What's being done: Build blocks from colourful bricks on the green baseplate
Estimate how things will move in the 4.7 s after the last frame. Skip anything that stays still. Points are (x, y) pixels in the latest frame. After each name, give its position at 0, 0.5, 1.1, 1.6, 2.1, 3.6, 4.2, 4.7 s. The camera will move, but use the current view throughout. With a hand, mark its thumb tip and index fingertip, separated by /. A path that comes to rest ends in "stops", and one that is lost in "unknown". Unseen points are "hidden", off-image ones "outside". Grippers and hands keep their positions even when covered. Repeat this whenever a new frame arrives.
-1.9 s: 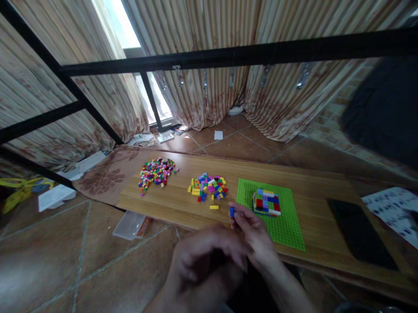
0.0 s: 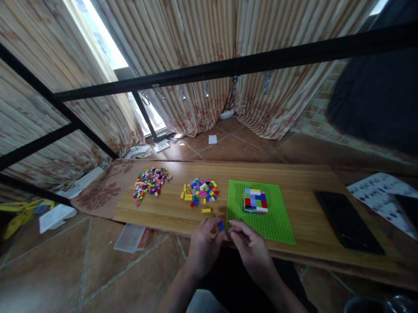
dark blue brick: (221, 226) (199, 208) (207, 206) (215, 204) (211, 207) hidden (213, 206) (213, 206)
left hand: (219, 233)/(222, 223) (196, 216)/(198, 205) (203, 205)/(207, 198) (203, 207)/(208, 202) (203, 210)/(208, 201) (199, 216)/(203, 209) (203, 229)/(209, 222) (203, 229)/(210, 221)
right hand: (230, 233)/(227, 223) (219, 206)/(213, 203) (216, 202)/(213, 200) (215, 207)/(212, 206) (215, 209)/(211, 205) (211, 207)/(210, 206) (218, 222)/(214, 217) (212, 225)/(207, 226)

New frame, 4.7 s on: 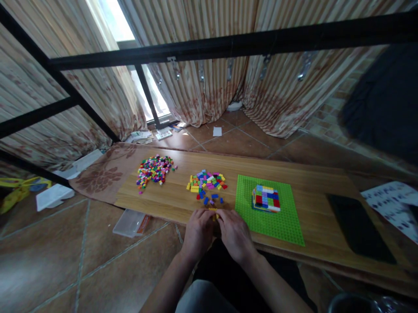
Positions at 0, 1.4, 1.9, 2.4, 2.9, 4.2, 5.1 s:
small blue brick: hidden hidden hidden (289, 211) (278, 187) hidden (276, 193)
left hand: (210, 222)/(219, 215) (211, 227)/(211, 209) (211, 221)/(211, 209) (214, 211)/(210, 204) (230, 198)/(228, 194) (275, 190)/(276, 181) (248, 203)/(248, 197)
right hand: (220, 219)/(214, 220) (202, 193)/(201, 194) (210, 193)/(205, 193) (286, 214)/(282, 206) (280, 191)/(273, 187) (272, 193)/(268, 188) (281, 227)/(276, 223)

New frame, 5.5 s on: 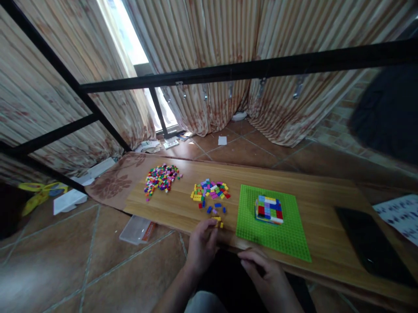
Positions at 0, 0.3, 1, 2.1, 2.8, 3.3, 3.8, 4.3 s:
dark blue brick: (224, 210) (224, 210) (245, 216) (280, 200) stops
left hand: (216, 230)/(218, 224) (215, 227)/(215, 216) (218, 215)/(215, 206) (275, 193)/(279, 189) (282, 202)/(281, 191) (277, 192)/(274, 186) (267, 218)/(264, 207) (255, 231)/(250, 216)
right hand: (244, 259)/(237, 258) (234, 225)/(228, 222) (246, 219)/(242, 215) (279, 203)/(276, 198) (281, 206)/(278, 197) (290, 231)/(290, 218) (277, 222)/(279, 209) (265, 210)/(273, 192)

